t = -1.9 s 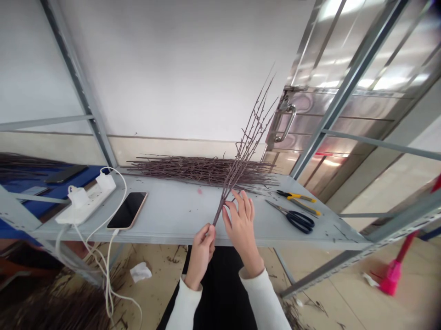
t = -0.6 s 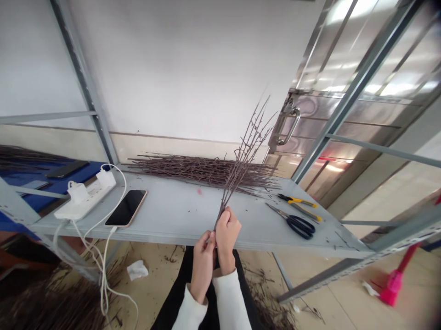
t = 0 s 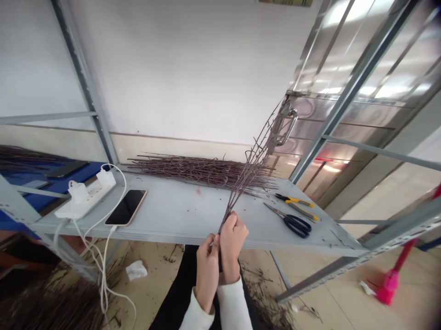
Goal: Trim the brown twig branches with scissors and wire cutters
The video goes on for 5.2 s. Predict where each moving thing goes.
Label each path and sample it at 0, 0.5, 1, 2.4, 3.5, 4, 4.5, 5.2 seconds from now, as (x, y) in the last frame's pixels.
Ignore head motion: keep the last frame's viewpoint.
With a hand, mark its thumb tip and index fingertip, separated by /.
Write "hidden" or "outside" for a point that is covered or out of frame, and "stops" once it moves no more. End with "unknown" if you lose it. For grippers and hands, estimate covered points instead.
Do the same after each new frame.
brown forked twig branch: (240, 186) (208, 168) (228, 172) (229, 193) (220, 196) (222, 200) (222, 202) (220, 203)
left hand: (220, 232)/(219, 249) (196, 219)/(188, 238) (198, 222)/(196, 240) (204, 235)/(206, 241) (209, 223)/(212, 236) (210, 228)/(213, 244) stops
right hand: (231, 218)/(228, 230) (306, 252)/(300, 260) unknown

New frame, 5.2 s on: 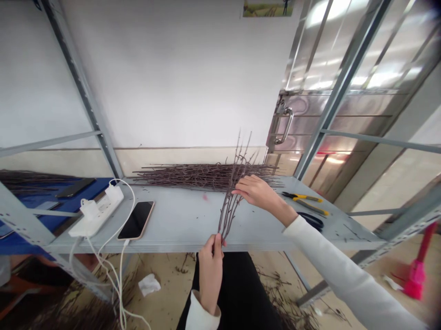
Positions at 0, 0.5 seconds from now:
right hand: (233, 191)/(239, 194) (251, 165)/(248, 174)

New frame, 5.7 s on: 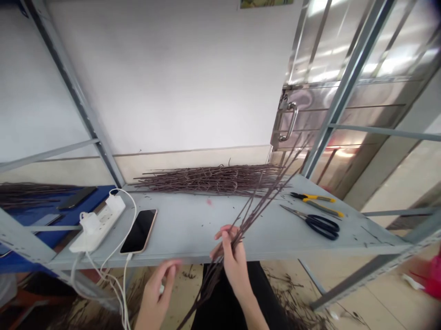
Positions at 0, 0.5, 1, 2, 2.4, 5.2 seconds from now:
brown forked twig branch: (238, 236) (224, 227) (235, 229) (247, 244) (248, 238) (241, 220)
left hand: (176, 270)/(181, 266) (222, 217)/(227, 220) (223, 209)/(223, 204) (231, 192)/(231, 191) (229, 189)/(229, 187) (221, 185)/(224, 190)
right hand: (225, 231)/(222, 233) (210, 244)/(207, 234) (225, 237)/(221, 235) (251, 263)/(244, 253) (329, 202)/(335, 199) unknown

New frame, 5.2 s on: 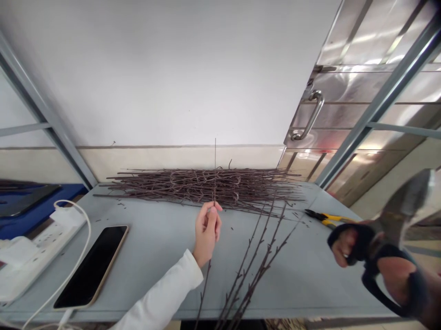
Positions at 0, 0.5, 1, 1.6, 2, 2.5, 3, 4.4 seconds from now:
dark-handled scissors: hidden hidden (261, 212) (256, 217) (252, 220) (248, 221) (251, 221) (262, 228)
left hand: (216, 207)/(219, 212) (217, 207)/(222, 212) (212, 207)/(218, 213) (210, 209)/(217, 216) (211, 210)/(219, 210) (215, 211)/(222, 209) (218, 213)/(225, 209) (226, 218)/(233, 209)

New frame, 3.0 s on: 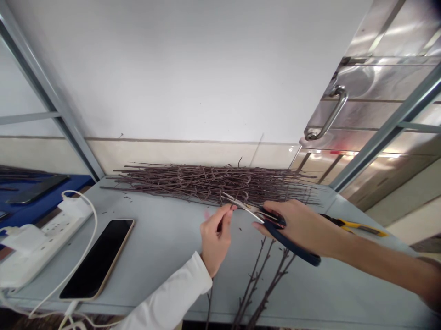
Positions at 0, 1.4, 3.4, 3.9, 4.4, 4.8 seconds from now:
brown forked twig branch: (256, 277) (255, 283) (253, 283) (257, 284) (254, 286) (251, 287)
dark-handled scissors: (272, 225) (282, 232) (397, 308) stops
yellow-handled wire cutters: (351, 225) (351, 225) (355, 230) (342, 228) (315, 223) (268, 216)
right hand: (256, 221)/(278, 226) (260, 230)/(283, 238) (367, 230)/(357, 222) unknown

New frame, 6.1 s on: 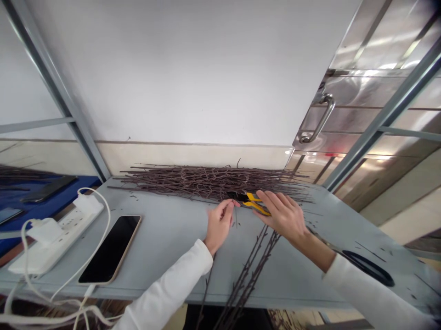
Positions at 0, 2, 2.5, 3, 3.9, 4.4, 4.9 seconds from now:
brown forked twig branch: (248, 268) (246, 268) (244, 271) (241, 271) (243, 271) (259, 280) (265, 284)
dark-handled scissors: (355, 263) (355, 263) (355, 263) (355, 263) (364, 276) (434, 265) (413, 277)
yellow-handled wire cutters: (256, 202) (343, 228) (360, 233) stops
left hand: (232, 201)/(239, 207) (262, 250)/(249, 221) (258, 256)/(251, 227) (244, 235)/(243, 220) (256, 228)/(259, 225) (263, 238)/(267, 233) (265, 248)/(269, 244)
right hand: (254, 206)/(252, 193) (331, 225)/(341, 226) (325, 230)/(318, 234) (293, 250)/(287, 252) (354, 272)/(351, 267) (405, 263)/(400, 252) (337, 252)/(352, 248)

